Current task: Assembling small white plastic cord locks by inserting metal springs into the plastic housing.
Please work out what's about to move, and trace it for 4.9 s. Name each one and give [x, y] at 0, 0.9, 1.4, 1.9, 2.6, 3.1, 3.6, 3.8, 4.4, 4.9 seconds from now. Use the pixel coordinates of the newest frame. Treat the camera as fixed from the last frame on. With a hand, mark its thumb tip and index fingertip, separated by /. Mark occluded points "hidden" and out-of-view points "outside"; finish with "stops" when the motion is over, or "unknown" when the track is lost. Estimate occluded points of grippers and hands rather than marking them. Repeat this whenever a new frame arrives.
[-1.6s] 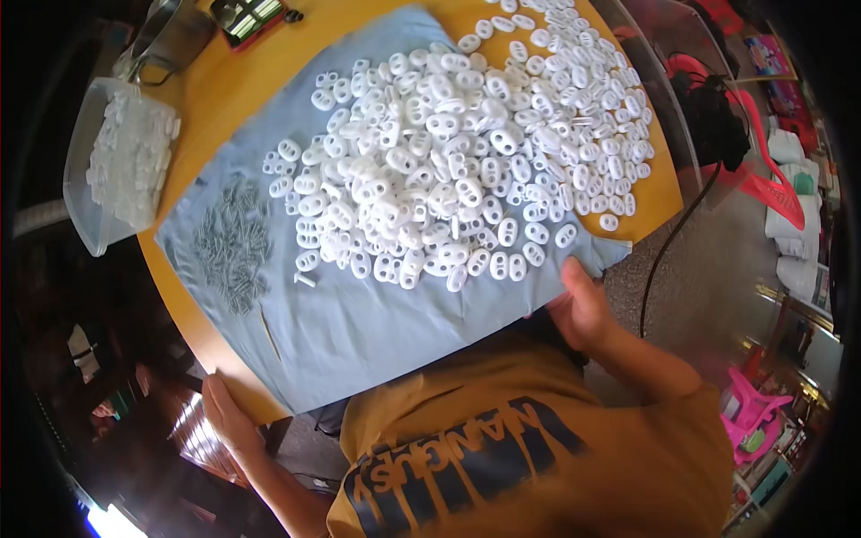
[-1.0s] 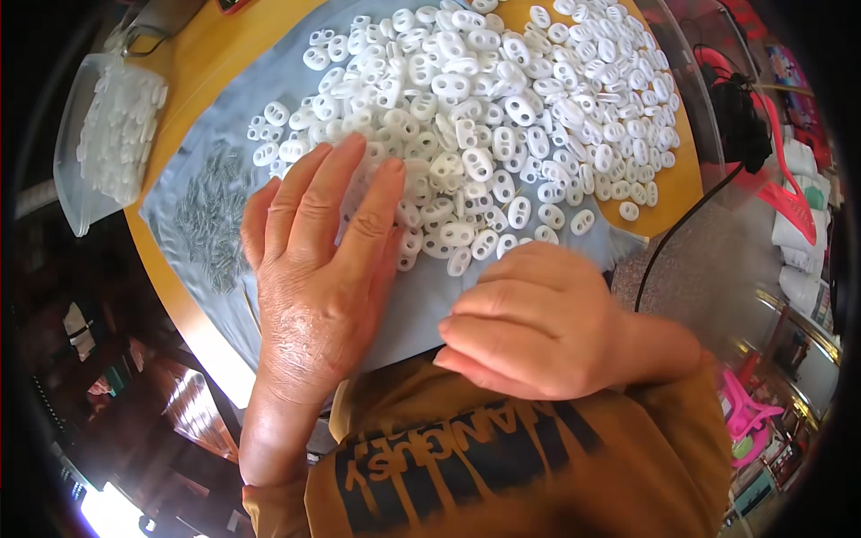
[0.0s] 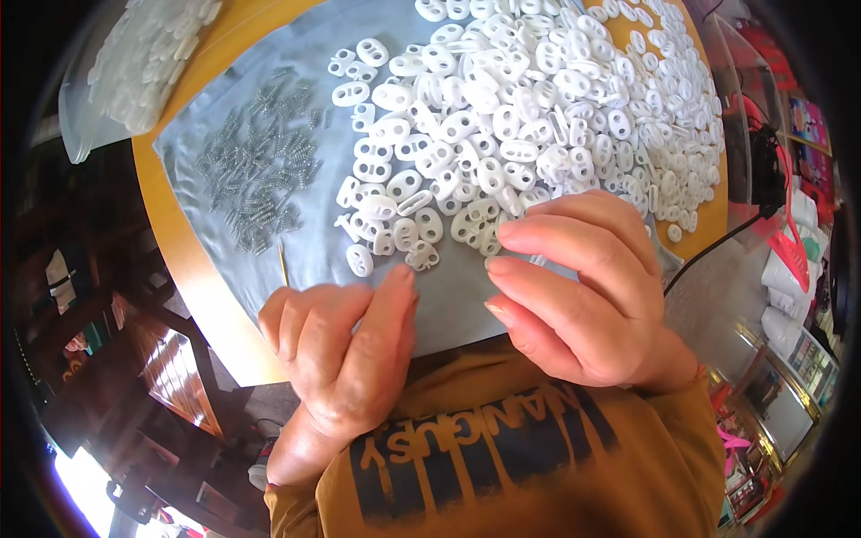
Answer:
white plastic cord lock plunger: hidden [386, 331] [397, 346] [362, 331] [367, 328] [372, 326] [296, 337] [312, 337] [333, 342] [345, 353]
small metal spring: hidden hidden hidden hidden hidden [304, 238] [318, 318] [323, 357] [336, 353] [345, 365]
left hand: [395, 291]/[406, 271] [382, 345]/[364, 316] [388, 359]/[375, 327] [356, 337]/[342, 329] [371, 343]/[357, 325] [362, 334]/[347, 325] [304, 353]/[277, 317] [304, 354]/[289, 303] [326, 362]/[317, 324] [345, 367]/[327, 343]
right hand: [512, 291]/[510, 263] [423, 349]/[392, 334] [424, 351]/[392, 318] [358, 259]/[330, 253] [331, 228]/[323, 230] [327, 232]/[333, 233] [348, 310]/[332, 313] [355, 354]/[335, 338] [367, 350]/[347, 343] [376, 357]/[358, 370]

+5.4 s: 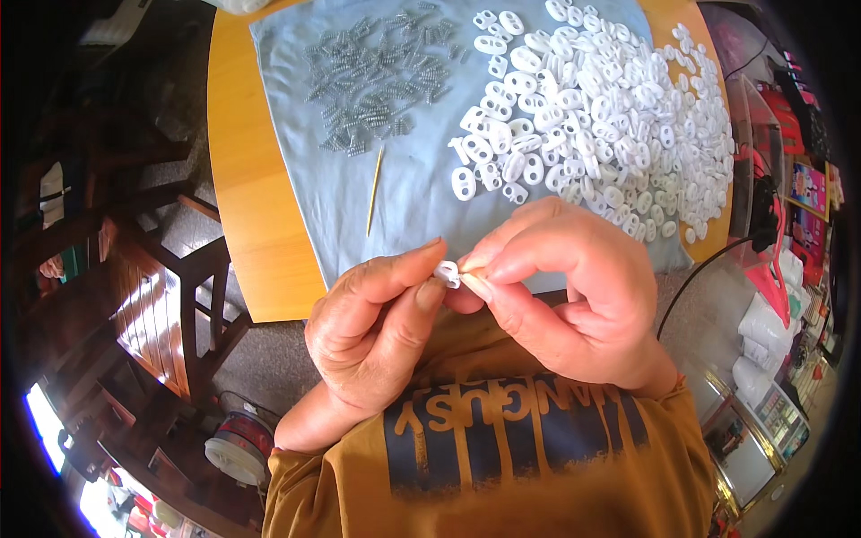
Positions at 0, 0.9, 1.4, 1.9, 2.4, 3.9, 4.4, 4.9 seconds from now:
white plastic cord lock plunger: [448, 273] [451, 260] [459, 286] [391, 258] [374, 253] [428, 258] [442, 271] [443, 269]
small metal spring: [461, 273] [473, 262] [472, 286] [407, 256] [390, 248] [444, 251] [458, 264] hidden
white oval cord lock housing: [463, 183] [463, 183] [463, 183] [457, 204] [451, 223] [482, 243] [479, 246] [466, 257]
left hand: [430, 290]/[437, 249] [436, 280]/[432, 240] [446, 303]/[453, 272] [378, 272]/[372, 242] [360, 266]/[353, 233] [410, 276]/[411, 231] [428, 292]/[426, 252] [435, 289]/[429, 241]
right hand: [490, 276]/[493, 272] [483, 285]/[484, 248] [479, 294]/[488, 286] [491, 201]/[480, 177] [481, 211]/[465, 185] [516, 253]/[485, 222] [500, 275]/[484, 228] [483, 279]/[478, 244]

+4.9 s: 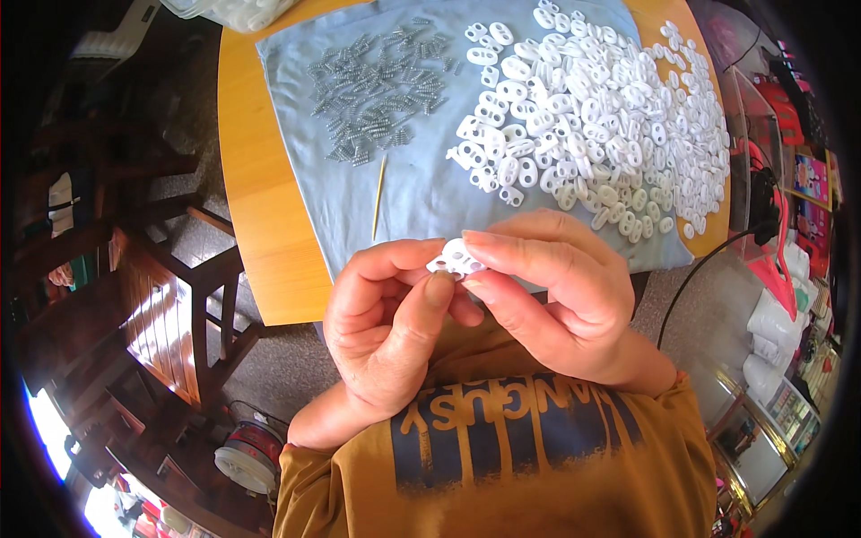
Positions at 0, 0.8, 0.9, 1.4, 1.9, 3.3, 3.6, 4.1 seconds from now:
white plastic cord lock plunger: [443, 268] [459, 283] [464, 283] [465, 293] [438, 291] hidden hidden hidden
white oval cord lock housing: [463, 256] [469, 266] [474, 265] [469, 284] [440, 284] hidden hidden hidden
left hand: [435, 287]/[429, 242] [449, 309]/[441, 225] [448, 306]/[441, 225] [446, 309]/[436, 247] [422, 303]/[409, 251] [452, 204]/[469, 170] [466, 205]/[483, 173] [436, 233]/[440, 220]
right hand: [481, 276]/[472, 242] [480, 302]/[460, 242] [482, 295]/[462, 240] [473, 305]/[459, 257] [455, 308]/[446, 263] [485, 309]/[479, 293] [486, 307]/[478, 293] [496, 289]/[491, 272]

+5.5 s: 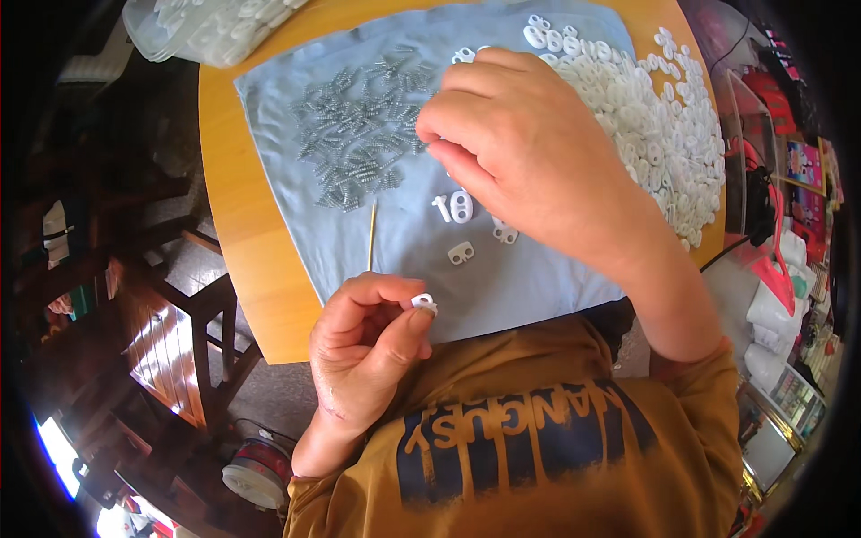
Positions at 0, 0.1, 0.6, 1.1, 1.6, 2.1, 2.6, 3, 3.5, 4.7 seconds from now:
white plastic cord lock plunger: [424, 303] [427, 304] [425, 299] [455, 299] [461, 302] [455, 297] [470, 304] [460, 307] [459, 317] [399, 300]
small metal spring: hidden hidden hidden [489, 290] [478, 307] [470, 299] [479, 310] [479, 306] hidden [417, 297]
white oval cord lock housing: [461, 206] [461, 206] [461, 206] [461, 206] [461, 206] [461, 206] [461, 206] [461, 206] [461, 206] [459, 273]
left hand: [424, 315]/[413, 287] [424, 315]/[413, 287] [423, 313]/[413, 286] [448, 321]/[435, 274] [454, 321]/[449, 285] [450, 315]/[442, 285] [460, 320]/[460, 298] [452, 325]/[448, 294] [456, 338]/[449, 310] [393, 317]/[380, 287]
right hand: [449, 144]/[456, 138] [448, 142]/[459, 136] [455, 137]/[466, 136] [513, 293]/[520, 274] [502, 308]/[505, 295] [495, 298]/[498, 295] [501, 304]/[502, 308] [497, 319]/[494, 296] [480, 327]/[487, 315] [483, 275]/[481, 265]

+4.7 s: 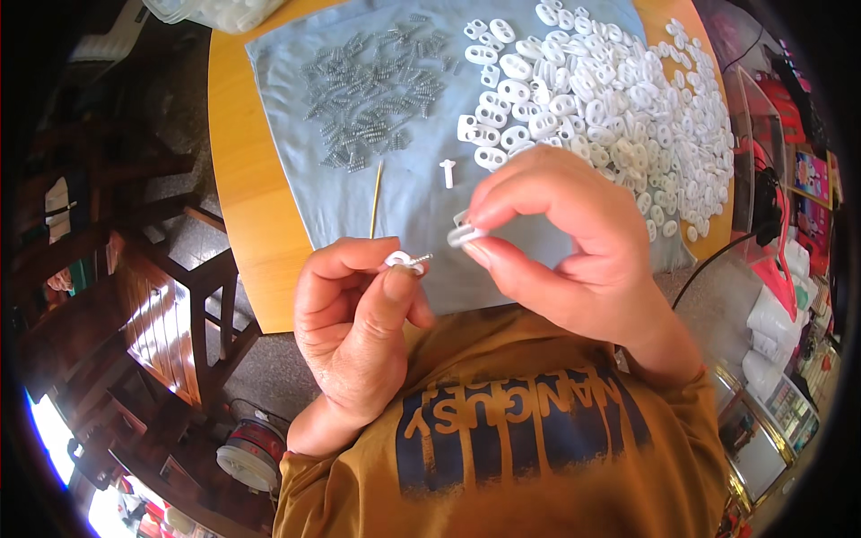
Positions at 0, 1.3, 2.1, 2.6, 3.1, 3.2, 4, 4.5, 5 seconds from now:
white plastic cord lock plunger: [402, 261] [452, 263] [465, 274] [474, 282] [477, 292] [478, 289] [481, 282] hidden hidden
white oval cord lock housing: [465, 234] [476, 260] [471, 258] [477, 269] [481, 288] [483, 287] [485, 277] hidden hidden
left hand: [395, 278]/[382, 247] [446, 288]/[444, 248] [452, 300]/[439, 220] [455, 310]/[448, 243] [461, 317]/[456, 266] [464, 315]/[462, 272] [467, 303]/[466, 260] [190, 34]/[181, 1] [364, 147]/[374, 109]
right hand: [490, 240]/[489, 225] [502, 267]/[465, 233] [486, 288]/[450, 215] [478, 305]/[450, 232] [491, 303]/[452, 251] [493, 305]/[454, 256] [490, 296]/[468, 247] [542, 261]/[541, 227] [556, 267]/[556, 248]

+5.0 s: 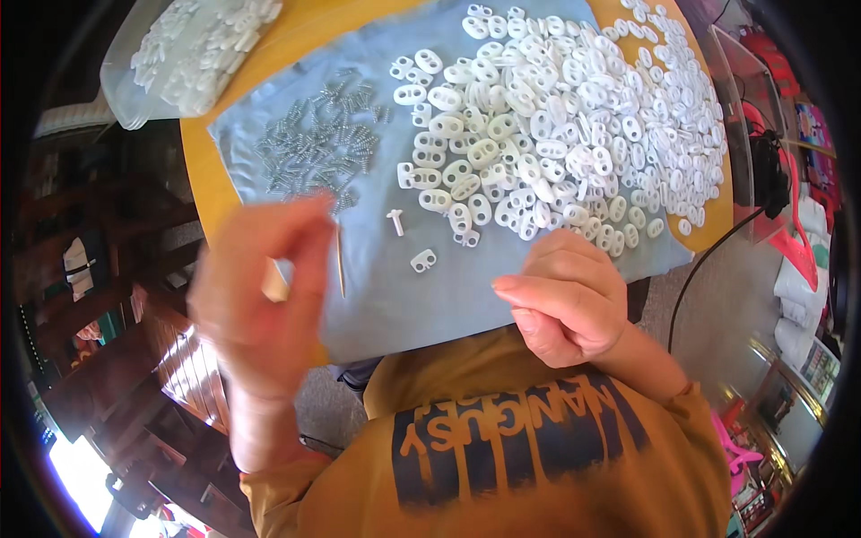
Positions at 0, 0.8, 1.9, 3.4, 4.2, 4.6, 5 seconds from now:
white plastic cord lock plunger: [424, 260] [438, 305] [441, 309] [427, 308] [416, 310] [426, 310] [426, 318]
left hand: [305, 222]/[299, 191] [425, 315]/[428, 300] [426, 314]/[424, 302] [421, 322]/[416, 306] [412, 327]/[404, 307] [425, 331]/[419, 310] [415, 333]/[415, 310]
right hand: [514, 297]/[500, 284] [437, 208]/[411, 183] [424, 133]/[425, 132] [458, 311]/[455, 302] [459, 315]/[446, 309] [456, 317]/[454, 310] [455, 324]/[456, 319]

